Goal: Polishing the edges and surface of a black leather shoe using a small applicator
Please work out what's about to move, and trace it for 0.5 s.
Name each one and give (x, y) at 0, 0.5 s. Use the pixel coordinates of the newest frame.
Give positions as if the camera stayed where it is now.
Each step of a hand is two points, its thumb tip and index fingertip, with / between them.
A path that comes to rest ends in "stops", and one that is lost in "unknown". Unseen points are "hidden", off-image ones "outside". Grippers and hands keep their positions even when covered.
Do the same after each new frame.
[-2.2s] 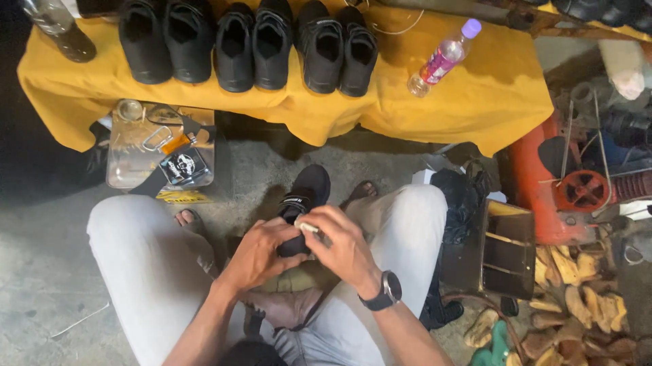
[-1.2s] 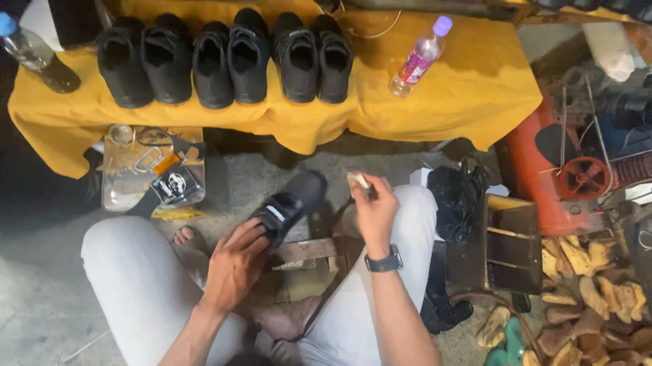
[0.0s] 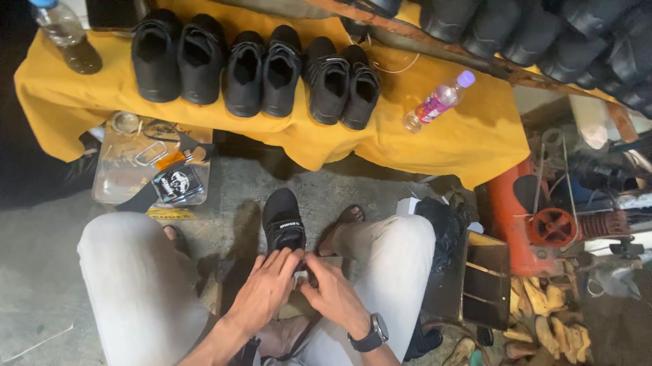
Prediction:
black strap shoe: (284, 228) (378, 187)
left hand: (290, 277)/(300, 256) (306, 267)/(300, 237)
right hand: (304, 284)/(298, 264) (387, 232)/(385, 218)

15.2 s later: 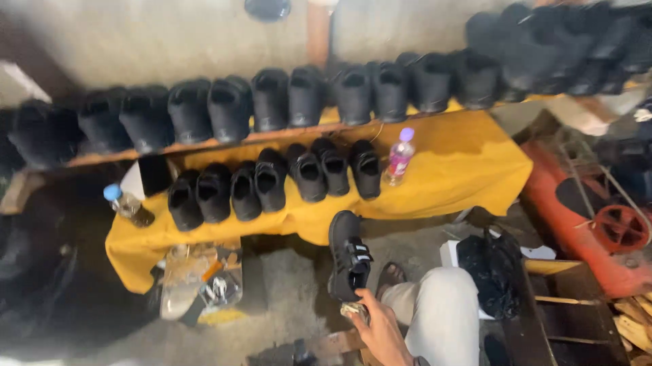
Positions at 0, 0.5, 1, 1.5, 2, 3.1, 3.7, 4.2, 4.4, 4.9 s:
black strap shoe: (348, 256) (328, 271) (324, 267) (302, 273) (265, 286) (289, 288) (289, 284) (291, 284) (293, 288) (283, 279)
small beige applicator: (352, 310) (340, 322) (331, 319) (304, 330) (320, 300) (338, 291) (284, 333) (336, 286) hidden hidden
right hand: (351, 314)/(354, 294) (340, 326)/(340, 306) (329, 323)/(331, 304) (302, 334)/(301, 317) (323, 298)/(313, 304) (317, 286)/(319, 292) (266, 322)/(274, 320) (318, 281)/(316, 278) (320, 284)/(315, 279) (307, 301)/(305, 301)

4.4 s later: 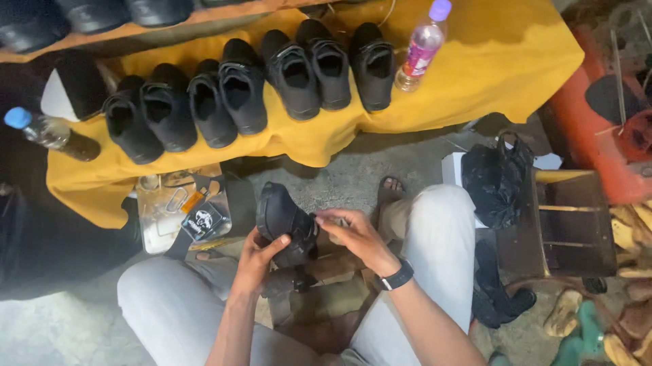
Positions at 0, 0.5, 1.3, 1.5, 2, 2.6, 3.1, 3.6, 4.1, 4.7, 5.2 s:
black strap shoe: (285, 226) (272, 218) (292, 224) (301, 214) (300, 209) (307, 201) (292, 216) (291, 215) (305, 192) (292, 198) (292, 197)
small beige applicator: hidden hidden hidden hidden hidden (333, 222) (312, 243) (306, 245) (324, 224) (317, 234) (314, 233)
left hand: (291, 239)/(284, 220) (285, 216)/(262, 205) (294, 236)/(288, 222) (276, 226)/(243, 194) (292, 242)/(256, 197) (300, 255)/(313, 242) (277, 253)/(281, 242) (268, 237)/(271, 240) (265, 228)/(298, 210) (262, 233)/(299, 220) (237, 240)/(279, 228)
right hand: (318, 222)/(311, 215) (304, 244)/(301, 244) (313, 238)/(315, 219) (328, 233)/(326, 216) (318, 231)/(319, 216) (324, 223)/(330, 211) (300, 250)/(310, 237) (295, 249)/(305, 238) (309, 227)/(321, 217) (304, 228)/(306, 225) (296, 233)/(301, 228)

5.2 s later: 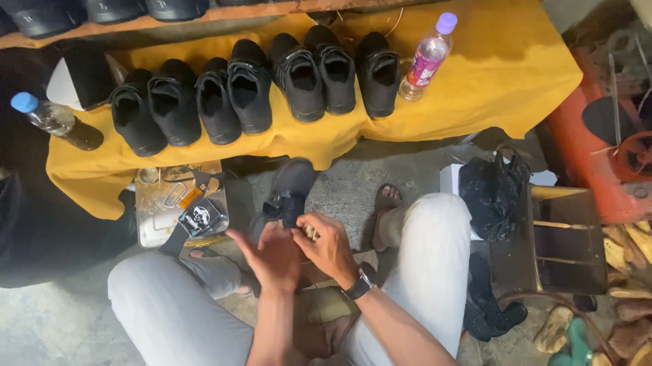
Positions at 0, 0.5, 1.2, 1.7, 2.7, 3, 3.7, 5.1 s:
black strap shoe: (290, 196) (303, 191) (294, 200) (277, 236) (299, 247) (301, 254) (282, 263) (276, 267)
small beige applicator: (310, 233) (321, 229) (330, 236) (332, 199) (303, 223) (280, 232) (260, 249) (279, 257)
left hand: (233, 236)/(276, 227) (233, 206)/(286, 187) (262, 186)/(301, 189) (324, 282)/(310, 285) (313, 283)/(301, 285) (312, 289)/(303, 285) (298, 293)/(292, 288) (302, 304)/(298, 299)
right hand: (293, 232)/(297, 228) (299, 235)/(304, 229) (307, 234)/(313, 232) (327, 208)/(322, 189) (309, 228)/(297, 220) (287, 236)/(272, 227) (269, 253)/(257, 248) (283, 258)/(269, 255)

